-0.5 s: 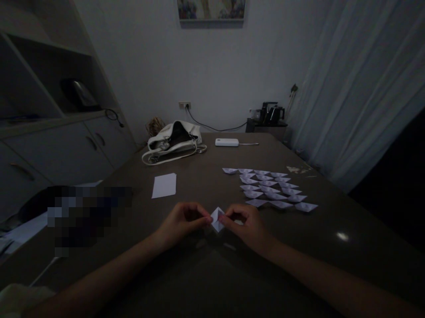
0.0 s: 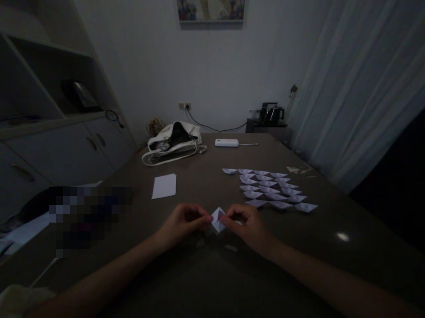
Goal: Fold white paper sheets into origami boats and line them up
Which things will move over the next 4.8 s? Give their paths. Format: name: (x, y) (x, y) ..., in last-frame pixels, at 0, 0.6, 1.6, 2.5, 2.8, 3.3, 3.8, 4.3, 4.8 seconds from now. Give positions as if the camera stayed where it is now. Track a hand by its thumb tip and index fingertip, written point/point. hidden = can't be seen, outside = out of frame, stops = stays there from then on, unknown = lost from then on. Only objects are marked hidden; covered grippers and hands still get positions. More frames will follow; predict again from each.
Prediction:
partly folded white paper: (218, 220) (217, 220) (217, 223) (217, 222) (215, 221) (216, 224) (218, 227) stops
left hand: (215, 219)/(210, 221) (214, 218)/(210, 223) (214, 222)/(215, 222) (215, 217)/(214, 217) (212, 210)/(215, 207) (216, 227)/(217, 219) (217, 229)/(215, 230) (212, 224)/(213, 223) (213, 227)/(214, 227)
right hand: (220, 218)/(226, 226) (219, 217)/(225, 226) (216, 219)/(217, 224) (218, 217)/(216, 224) (217, 218)/(217, 222) (220, 221)/(219, 223) (219, 215)/(219, 219) (215, 222)/(220, 227) (220, 224)/(225, 228)

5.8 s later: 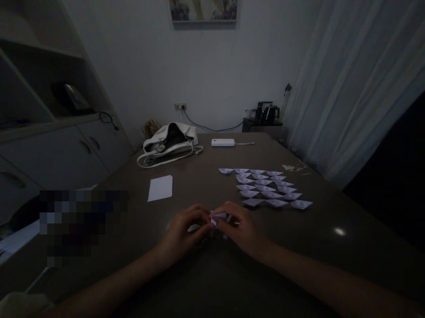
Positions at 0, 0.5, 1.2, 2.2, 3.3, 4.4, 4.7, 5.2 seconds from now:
left hand: (213, 224)/(213, 229) (213, 227)/(211, 230) (210, 217)/(209, 219) (210, 215)/(206, 223) (215, 228)/(212, 243) (207, 219)/(209, 214) (208, 221)/(208, 216) (207, 221)/(204, 221)
right hand: (214, 220)/(210, 218) (211, 224)/(212, 223) (215, 214)/(215, 219) (210, 227)/(216, 242) (212, 222)/(221, 240) (216, 218)/(215, 212) (217, 219)/(217, 216) (217, 219)/(219, 222)

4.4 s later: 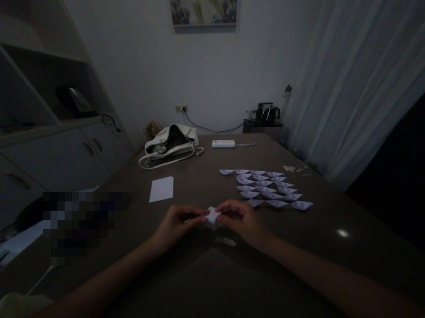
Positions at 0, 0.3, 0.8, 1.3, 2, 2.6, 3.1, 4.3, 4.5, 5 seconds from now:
partly folded white paper: (212, 216) (212, 217) (213, 220) (214, 220) (213, 225) (214, 226) (213, 226) (215, 219) stops
left hand: (207, 220)/(210, 215) (208, 221)/(209, 216) (208, 221)/(204, 221) (210, 219)/(209, 214) (213, 222)/(216, 216) (214, 226)/(216, 218) (215, 227)/(214, 218) (213, 217)/(208, 226) (213, 218)/(207, 225) (209, 214)/(205, 223)
right hand: (216, 218)/(215, 212) (217, 219)/(217, 216) (218, 219)/(220, 223) (218, 217)/(222, 222) (218, 221)/(222, 226) (218, 221)/(223, 228) (218, 220)/(219, 222) (219, 215)/(222, 226) stops

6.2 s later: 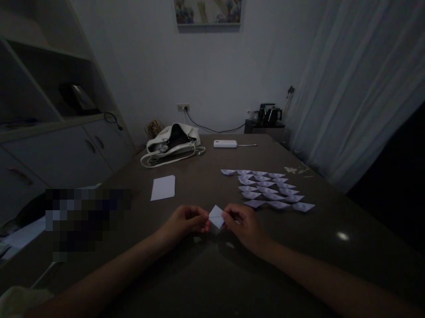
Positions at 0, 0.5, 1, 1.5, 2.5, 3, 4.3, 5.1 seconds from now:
left hand: (212, 216)/(209, 219) (216, 221)/(213, 225) (216, 222)/(211, 226) (213, 219)/(211, 209) (212, 220)/(213, 212) (212, 219)/(215, 213) (218, 218)/(220, 219) (220, 215)/(222, 218)
right hand: (221, 213)/(224, 224) (217, 219)/(220, 231) (214, 221)/(216, 232) (217, 214)/(220, 225) (218, 219)/(213, 211) (219, 217)/(214, 214) (218, 215)/(215, 212) (220, 210)/(218, 210)

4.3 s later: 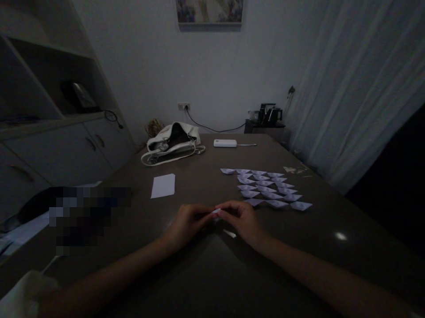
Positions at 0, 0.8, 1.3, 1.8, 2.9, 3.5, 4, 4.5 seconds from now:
left hand: (216, 215)/(219, 217) (219, 212)/(221, 215) (218, 214)/(218, 224) (221, 213)/(218, 224) (215, 211)/(214, 220) (217, 211)/(214, 223) stops
right hand: (216, 212)/(214, 209) (219, 208)/(217, 207) (218, 208)/(216, 211) (220, 206)/(220, 212) (221, 205)/(222, 205) (219, 207)/(220, 207) (218, 210)/(218, 212) (218, 208)/(219, 214)

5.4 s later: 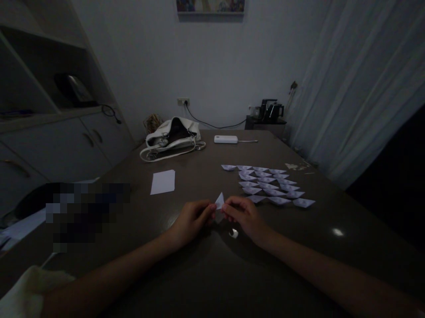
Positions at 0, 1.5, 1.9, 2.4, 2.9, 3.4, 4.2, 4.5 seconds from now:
partly folded white paper: (220, 202) (217, 212) (218, 211) (220, 210) (221, 211) (219, 207) stops
left hand: (217, 205)/(213, 221) (220, 211)/(222, 204) (221, 210)/(224, 203) (221, 209)/(225, 204) (220, 210)/(225, 209) (220, 214)/(225, 212) (219, 206)/(215, 211) (222, 208)/(218, 210)
right hand: (221, 206)/(224, 215) (215, 216)/(218, 210) (217, 214)/(220, 208) (219, 209)/(220, 204) (222, 206)/(222, 204) (218, 215)/(222, 203) (217, 214)/(223, 223) (218, 213)/(226, 222)

